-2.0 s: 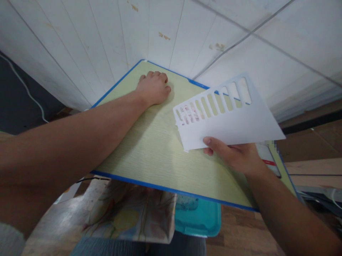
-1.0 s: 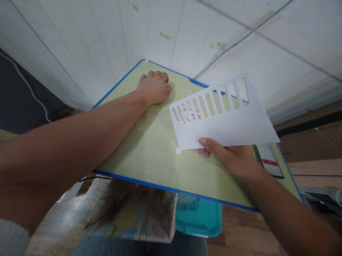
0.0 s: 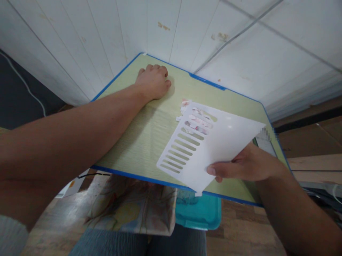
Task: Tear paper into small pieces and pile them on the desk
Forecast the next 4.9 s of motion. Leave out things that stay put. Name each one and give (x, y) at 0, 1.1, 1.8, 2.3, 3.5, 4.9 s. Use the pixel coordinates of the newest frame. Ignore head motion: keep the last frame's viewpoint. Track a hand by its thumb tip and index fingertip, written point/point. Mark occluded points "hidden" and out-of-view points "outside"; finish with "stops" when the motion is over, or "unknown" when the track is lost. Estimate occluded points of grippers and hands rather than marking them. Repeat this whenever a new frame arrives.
white slotted plastic panel: (206, 144) (215, 125) (200, 135) (238, 103) (243, 102) (232, 106)
right hand: (202, 175)/(213, 175) (183, 153)/(196, 171) (181, 168)/(188, 178) (209, 120)/(215, 130) (217, 122)/(222, 133) (212, 122)/(218, 140)

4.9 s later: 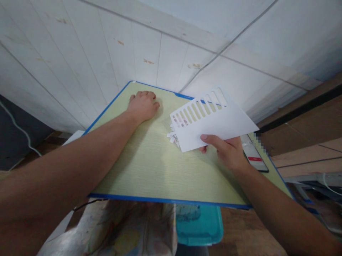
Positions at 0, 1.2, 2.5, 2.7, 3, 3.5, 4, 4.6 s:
white slotted plastic panel: (211, 122) (192, 141) (217, 117) (211, 119) (215, 119) (210, 127) (203, 133) (188, 147)
right hand: (198, 136)/(206, 151) (183, 165)/(190, 179) (197, 129)/(200, 141) (193, 133)/(199, 147) (198, 136)/(206, 147) (196, 142)/(207, 151) (189, 149)/(202, 161) (177, 172)/(187, 186)

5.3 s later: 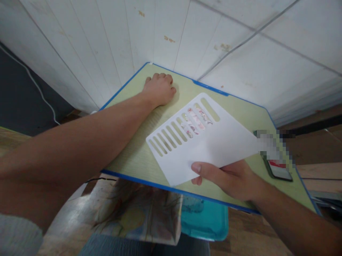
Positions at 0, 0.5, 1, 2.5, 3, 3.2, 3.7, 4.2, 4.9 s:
white slotted plastic panel: (201, 142) (257, 98) (230, 100) (236, 101) (233, 104) (234, 102) (210, 117) (199, 124) (197, 128)
left hand: (172, 88)/(172, 84) (172, 89)/(171, 85) (172, 89)/(173, 83) (173, 88)/(172, 83) (173, 88)/(172, 82) (173, 88)/(171, 84) (175, 89)/(171, 84) (174, 89)/(171, 85) (178, 94)/(174, 82)
right hand: (188, 168)/(197, 184) (226, 113)/(227, 127) (203, 118)/(211, 135) (210, 118)/(218, 134) (209, 120)/(219, 136) (208, 119)/(218, 135) (191, 136)/(201, 151) (182, 146)/(192, 157) (181, 151)/(189, 159)

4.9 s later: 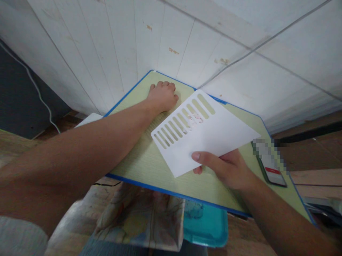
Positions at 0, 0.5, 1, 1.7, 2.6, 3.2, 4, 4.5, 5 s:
white slotted plastic panel: (201, 134) (196, 137) (205, 129) (203, 133) (204, 134) (212, 124) (196, 138) (194, 141) (245, 106)
left hand: (180, 101)/(176, 89) (182, 102)/(179, 89) (183, 102)/(178, 88) (177, 96)/(175, 92) stops
right hand: (186, 156)/(192, 164) (184, 160)/(195, 170) (184, 152)/(196, 167) (183, 156)/(196, 169) (187, 152)/(198, 168) (190, 140)/(200, 158) (183, 162)/(194, 176) (183, 165)/(192, 174) (220, 119)/(224, 131)

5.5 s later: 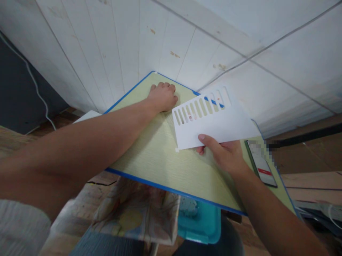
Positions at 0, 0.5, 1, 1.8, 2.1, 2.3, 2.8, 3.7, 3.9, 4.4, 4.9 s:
white slotted plastic panel: (214, 121) (215, 130) (250, 167) (239, 160) (253, 156) (253, 149) (252, 143) (251, 137) (251, 135) (249, 140) (254, 141)
small white paper scrap: (177, 150) (184, 159) (202, 190) hidden hidden hidden hidden hidden hidden hidden hidden
left hand: (175, 97)/(173, 92) (174, 96)/(172, 93) (174, 95)/(172, 92) (163, 110)/(161, 107) (155, 122)/(153, 117) (157, 120)/(155, 113) (160, 117)/(156, 110) (163, 108)/(159, 103) (171, 102)/(170, 97) (178, 105)/(180, 102) (177, 105)/(178, 101)
right hand: (193, 135)/(202, 149) (200, 146)/(206, 157) (233, 172)/(233, 192) (232, 170)/(230, 166) (237, 158)/(240, 158) (236, 147)/(239, 152) (234, 144)/(231, 148) unknown

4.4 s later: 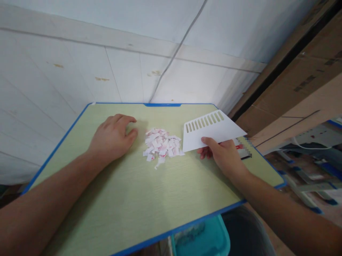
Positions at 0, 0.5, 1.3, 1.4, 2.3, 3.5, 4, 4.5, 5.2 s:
white slotted plastic panel: (212, 131) (215, 131) (225, 143) (227, 145) (230, 160) (229, 159) (227, 163) (227, 167) (227, 167)
small white paper scrap: (182, 153) (182, 153) (186, 171) (188, 170) (189, 190) (190, 191) (198, 207) (202, 218) (202, 218)
right hand: (199, 138)/(200, 148) (201, 138)/(205, 150) (210, 153)/(215, 171) (211, 155)/(216, 173) (216, 173)/(223, 191) (212, 179)/(219, 195) (216, 184)/(225, 198) (215, 189)/(225, 200) (218, 187)/(226, 196)

